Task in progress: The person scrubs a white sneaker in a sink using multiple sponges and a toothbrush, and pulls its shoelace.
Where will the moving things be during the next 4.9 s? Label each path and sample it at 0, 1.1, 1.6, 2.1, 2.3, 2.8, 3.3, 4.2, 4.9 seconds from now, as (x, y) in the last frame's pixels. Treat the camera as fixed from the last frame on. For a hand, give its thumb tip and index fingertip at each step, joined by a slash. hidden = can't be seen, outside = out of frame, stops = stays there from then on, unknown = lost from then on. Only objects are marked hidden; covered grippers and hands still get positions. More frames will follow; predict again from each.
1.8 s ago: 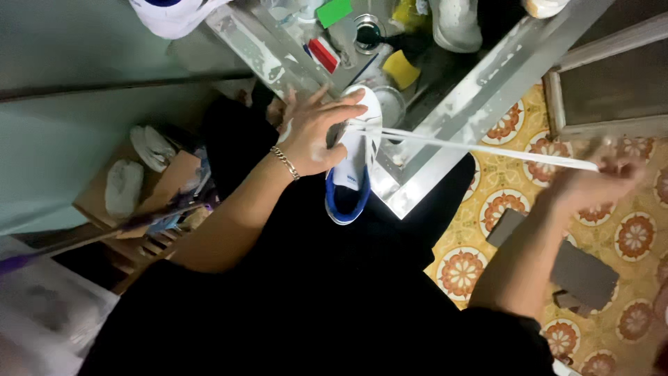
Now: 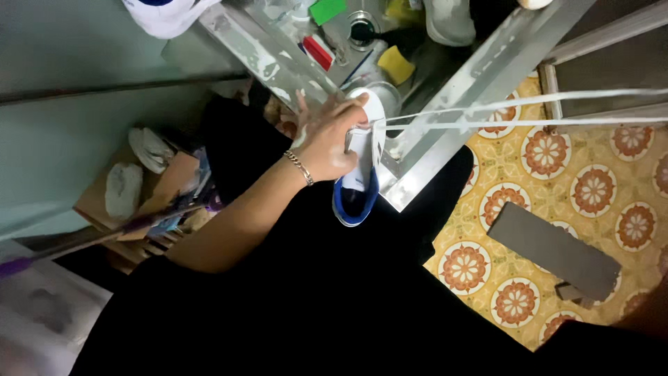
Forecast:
white sneaker with black stripes and blue lining: (360, 159) (351, 155) (343, 132) (351, 23) (353, 29) (360, 33) stops
white shoelace: hidden (383, 131) (478, 174) (563, 265) (524, 236) (500, 191) (471, 153) (375, 123) hidden
left hand: (349, 154)/(364, 126) (358, 150)/(344, 95) (325, 119)/(328, 118) (347, 24)/(342, 28) (380, 47)/(378, 15) (421, 180)/(403, 190) (422, 156)/(433, 157) (387, 124)/(399, 117) (337, 57)/(364, 41)

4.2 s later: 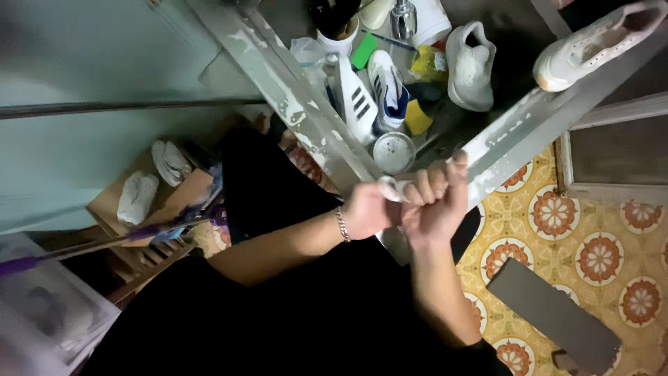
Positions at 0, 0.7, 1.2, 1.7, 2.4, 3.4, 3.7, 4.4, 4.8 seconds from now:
white sneaker with black stripes and blue lining: (387, 90) (387, 90) (387, 90) (387, 90) (409, 77) (325, 53) (326, 48) (322, 39) (322, 42)
white sneaker with black stripes and blue lining: (355, 99) (355, 99) (355, 99) (355, 99) (355, 99) (355, 99) (355, 99) (398, 42) (395, 85)
red scrub brush: (343, 95) (343, 95) (343, 95) (343, 95) (343, 95) hidden hidden hidden (359, 70)
left hand: (405, 191)/(417, 185) (368, 131)/(395, 120) outside/(337, 6) (368, 33)/(357, 21) (359, 114)/(356, 116) (346, 89)/(305, 53) (354, 83)/(310, 45) (346, 84)/(304, 44) (343, 89)/(305, 46)
right hand: (460, 164)/(456, 174) (370, 190)/(382, 129) (408, 121)/(417, 112) (409, 116)/(411, 112) (415, 81)/(416, 90) (413, 100)/(417, 102) (379, 98)/(391, 91) (368, 81)/(364, 72) (351, 84)/(358, 84)

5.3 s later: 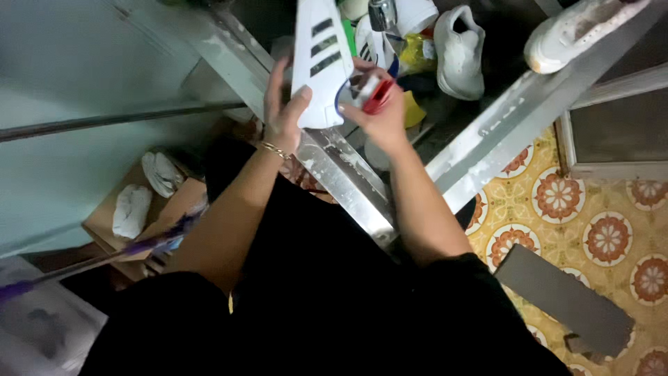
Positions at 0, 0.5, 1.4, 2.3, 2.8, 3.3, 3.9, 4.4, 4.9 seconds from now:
white sneaker with black stripes and blue lining: (322, 57) (339, 78) (331, 65) (318, 61) (348, 153) (424, 196) (433, 176) (424, 177) (422, 173)
red scrub brush: (377, 94) (423, 75) (384, 67) hidden hidden (463, 143) (403, 177) (439, 164) (388, 205)
left hand: (307, 93)/(295, 57) (302, 91)/(320, 78) (308, 102)/(307, 68) (330, 118)/(304, 71) (345, 163)/(336, 129) (400, 207)/(388, 154) (397, 205)/(387, 168) stops
right hand: (340, 105)/(355, 75) (410, 78)/(428, 69) (356, 65)/(368, 61) (377, 154)/(397, 142) (390, 138)/(391, 139) (457, 142)/(465, 123) (395, 186)/(405, 175) (416, 183)/(422, 176) (382, 211)/(390, 197)

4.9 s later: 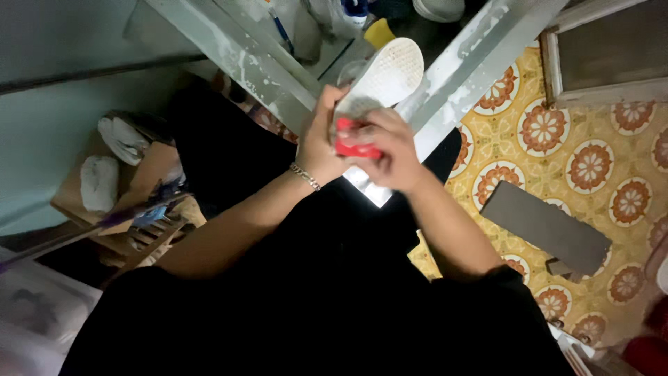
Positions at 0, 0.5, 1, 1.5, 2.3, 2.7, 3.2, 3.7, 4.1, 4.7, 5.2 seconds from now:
white sneaker with black stripes and blue lining: (379, 89) (367, 99) (371, 96) (372, 99) (371, 113) (362, 118) (366, 118) (365, 113) stops
red scrub brush: (356, 140) (385, 88) (357, 111) (346, 97) (332, 142) (390, 96) (402, 79) (417, 78) (435, 68) (436, 78) (399, 112)
left hand: (367, 138)/(348, 98) (368, 141)/(343, 103) (364, 144)/(346, 91) (349, 145)/(334, 103) (349, 151)/(337, 110) (352, 162)/(335, 109) (350, 158)/(334, 109) (349, 158)/(331, 110) (348, 156)/(331, 104) stops
right hand: (350, 147)/(358, 132) (377, 105)/(380, 93) (357, 127)/(357, 112) (340, 119)/(344, 108) (322, 156)/(330, 144) (381, 113)/(378, 111) (395, 93)/(393, 87) (407, 88)/(401, 83) (409, 80)/(424, 73) (414, 93)/(423, 88) (400, 110)/(408, 103)

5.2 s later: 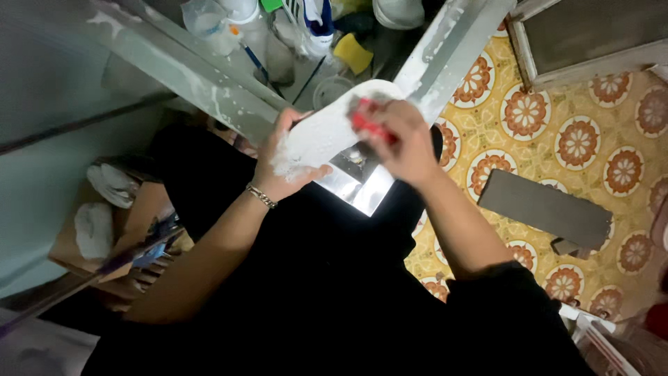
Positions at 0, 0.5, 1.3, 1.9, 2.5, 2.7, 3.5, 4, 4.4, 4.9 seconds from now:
white sneaker with black stripes and blue lining: (339, 125) (340, 124) (337, 125) (348, 119) (333, 127) (332, 129) (356, 85) (317, 99) (328, 92) (327, 88)
red scrub brush: (369, 122) (402, 105) (361, 117) (320, 136) (363, 83) (350, 97) (430, 64) (366, 35) (384, 52) (363, 63)
left hand: (331, 171)/(305, 122) (331, 168)/(304, 119) (332, 169)/(308, 121) (330, 167)/(307, 127) (330, 166)/(305, 124) (330, 168)/(307, 123) (343, 163)/(298, 120) (279, 14)/outside (339, 9)/(358, 25) (311, 10)/(326, 15)
right hand: (369, 120)/(377, 112) (387, 117)/(400, 110) (346, 129)/(348, 126) (327, 142)/(321, 132) (357, 90)/(358, 89) (337, 118)/(339, 115) (401, 58)/(405, 51) (337, 83)/outside (386, 79)/(405, 31) (346, 81)/(362, 44)

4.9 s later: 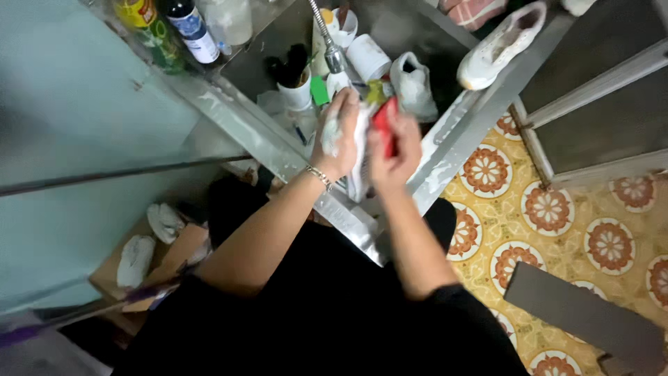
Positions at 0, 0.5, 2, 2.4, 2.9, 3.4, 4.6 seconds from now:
white sneaker with black stripes and blue lining: (357, 146) (363, 149) (353, 136) (354, 130) (359, 131) (355, 132) (355, 126)
red scrub brush: (383, 126) (397, 121) (363, 172) (362, 154) (370, 163) (374, 159) (376, 121)
left hand: (352, 95)/(362, 101) (366, 94)/(374, 100) (350, 94)/(350, 102) (350, 88)/(350, 94) (358, 88)/(358, 107) (352, 82)/(349, 104) (365, 98)/(362, 102)
right hand: (371, 136)/(383, 115) (380, 132)/(390, 121) (353, 175)/(365, 156) (359, 157)/(368, 138) (364, 165)/(374, 152) (367, 164)/(375, 152) (365, 138)/(375, 120)

